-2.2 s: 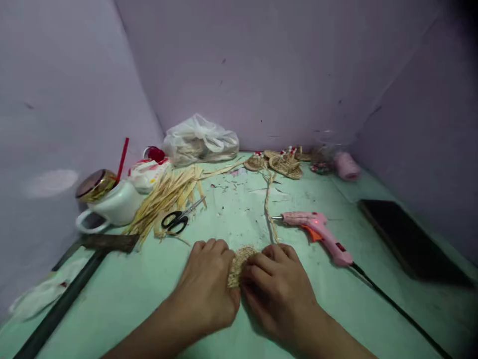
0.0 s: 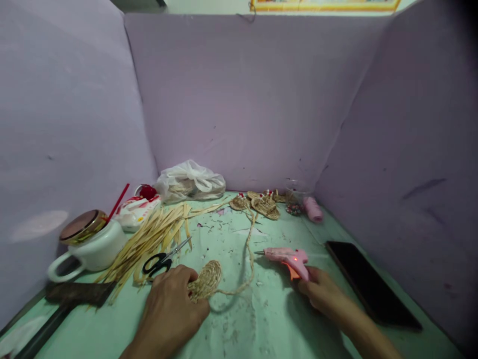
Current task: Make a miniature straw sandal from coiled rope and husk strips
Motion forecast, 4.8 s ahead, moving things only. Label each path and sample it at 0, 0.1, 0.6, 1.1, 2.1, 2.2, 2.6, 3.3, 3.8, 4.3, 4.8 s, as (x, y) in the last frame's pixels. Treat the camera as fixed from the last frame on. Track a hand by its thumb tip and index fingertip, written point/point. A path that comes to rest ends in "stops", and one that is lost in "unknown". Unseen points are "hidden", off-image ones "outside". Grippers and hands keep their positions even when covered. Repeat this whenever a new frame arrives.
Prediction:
coiled straw sandal sole with rope tail: (202, 284) (202, 284) (206, 293) (209, 295) (209, 294) (210, 294) (211, 294) (212, 296) (204, 288) (212, 302) (215, 315)
pink hot glue gun: (293, 261) (312, 257) (285, 284) (280, 301) (282, 294) (283, 292) (285, 288) (286, 283) (302, 261) (289, 264) (289, 264)
left hand: (194, 298)/(198, 282) (194, 297)/(197, 282) (197, 307)/(205, 291) (200, 307)/(207, 292) (200, 309)/(207, 293) (200, 309)/(207, 294) (201, 308)/(209, 294) (203, 310)/(212, 294) (201, 298)/(202, 283) (203, 318)/(210, 300) (203, 331)/(213, 314)
right hand: (301, 283)/(295, 281) (307, 275)/(303, 274) (290, 306)/(275, 291) (290, 329)/(278, 304) (288, 318)/(277, 303) unknown

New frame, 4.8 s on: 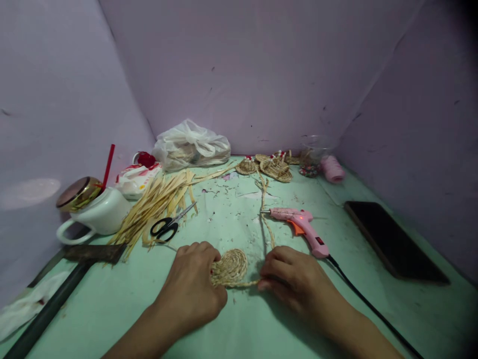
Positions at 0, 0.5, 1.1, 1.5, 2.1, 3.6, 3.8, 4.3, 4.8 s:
left hand: (210, 284)/(220, 269) (211, 285)/(221, 271) (213, 286)/(225, 271) (213, 285)/(226, 273) (213, 286)/(226, 274) (216, 288)/(223, 281) (219, 289)/(227, 277) (226, 286)/(228, 276) (210, 272)/(216, 243)
right hand: (260, 280)/(262, 280) (260, 269)/(258, 271) (263, 265)/(253, 266) (261, 262)/(253, 262) (264, 270)/(254, 273) (249, 287)/(250, 274) (249, 285)/(251, 272) (245, 286)/(251, 272) (259, 285)/(262, 252)

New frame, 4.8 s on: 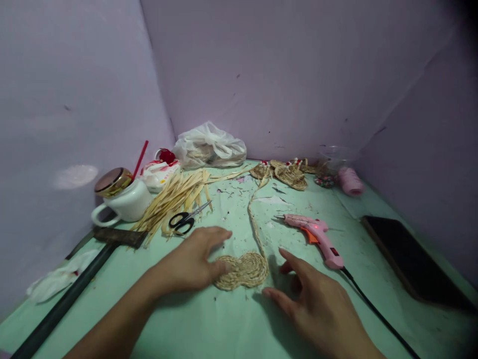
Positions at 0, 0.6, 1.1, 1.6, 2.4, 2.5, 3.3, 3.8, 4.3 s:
coiled straw sandal sole with rope tail: (240, 271) (236, 267) (255, 284) (276, 275) (270, 274) (269, 272) (254, 278) (255, 276) (251, 274)
left hand: (227, 265)/(233, 240) (238, 280)/(238, 263) (260, 276)/(253, 273) (264, 260)/(266, 265) (267, 272)/(256, 265) (267, 273)/(257, 266) (243, 262)/(243, 259) (264, 291)/(252, 268) (240, 284)/(252, 268)
right hand: (272, 285)/(276, 254) (257, 284)/(249, 272) (278, 286)/(266, 263) (292, 277)/(282, 257) (293, 292)/(278, 265) (295, 287)/(283, 257) (299, 270)/(302, 264) (300, 263)/(301, 264) (324, 248)/(322, 249)

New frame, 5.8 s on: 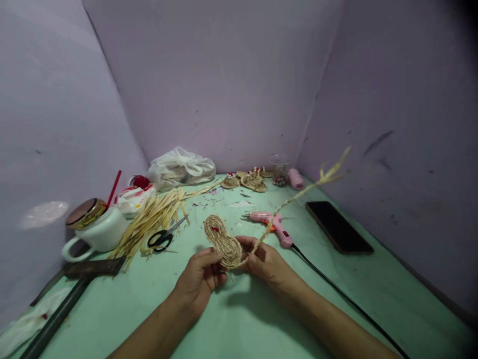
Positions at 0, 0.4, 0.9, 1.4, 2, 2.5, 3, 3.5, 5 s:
coiled straw sandal sole with rope tail: (223, 242) (208, 234) (204, 232) (191, 226) (195, 227) (196, 228) (196, 228) (199, 228) (206, 232)
pink hot glue gun: (273, 222) (272, 223) (270, 222) (278, 216) (262, 229) (256, 234) (258, 232) (260, 230) (261, 229)
left hand: (227, 255)/(226, 252) (215, 245)/(211, 245) (211, 242)/(207, 242) (197, 235)/(194, 233) (203, 237)/(199, 236) (203, 237)/(200, 236) (204, 237)/(200, 237) (206, 237)/(203, 237) (214, 243)/(213, 242)
right hand: (243, 258)/(234, 242) (275, 230)/(283, 229) (276, 238)/(275, 235) (282, 229)/(269, 229) (263, 246)/(252, 232) (259, 252)/(250, 241) (261, 249)/(256, 247) (261, 247)/(259, 248) (262, 246)/(257, 243)

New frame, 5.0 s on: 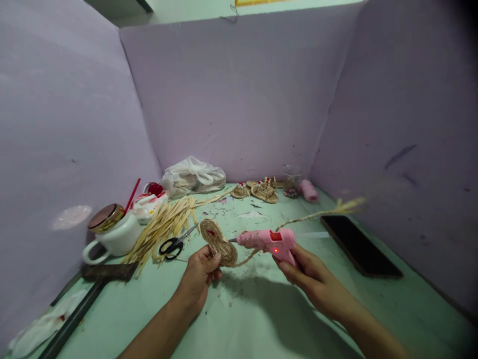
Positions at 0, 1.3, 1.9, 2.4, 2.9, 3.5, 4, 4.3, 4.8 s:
coiled straw sandal sole with rope tail: (218, 242) (223, 246) hidden hidden (231, 251) (236, 257) (244, 268) (249, 275) (250, 278)
right hand: (277, 262)/(272, 257) (275, 262)/(274, 263) (287, 255)/(287, 264) (278, 248)/(276, 241) (266, 266)/(270, 260) (268, 267)/(270, 266) (265, 271)/(266, 263) (263, 273)/(263, 265) (261, 276)/(265, 272)

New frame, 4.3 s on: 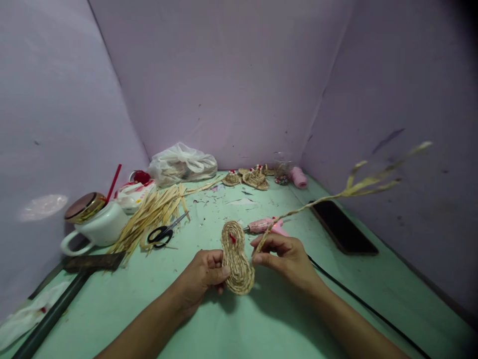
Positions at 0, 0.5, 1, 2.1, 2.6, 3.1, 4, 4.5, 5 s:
coiled straw sandal sole with rope tail: (237, 258) (238, 261) (239, 287) (197, 270) (195, 269) (203, 272) stops
left hand: (239, 270)/(243, 270) (238, 275)/(244, 273) (230, 294)/(234, 296) (183, 261)/(190, 259) (184, 292)/(187, 269) (202, 292)/(201, 274) (206, 286)/(202, 275) (207, 265)/(199, 260) (204, 277)/(201, 263)
right hand: (251, 256)/(251, 248) (249, 259)/(253, 255) (254, 301)/(235, 244) (245, 264)/(233, 255) (227, 276)/(226, 267) (226, 287)/(231, 288) (253, 242)/(257, 239) (270, 238)/(285, 242) (272, 237)/(281, 239)

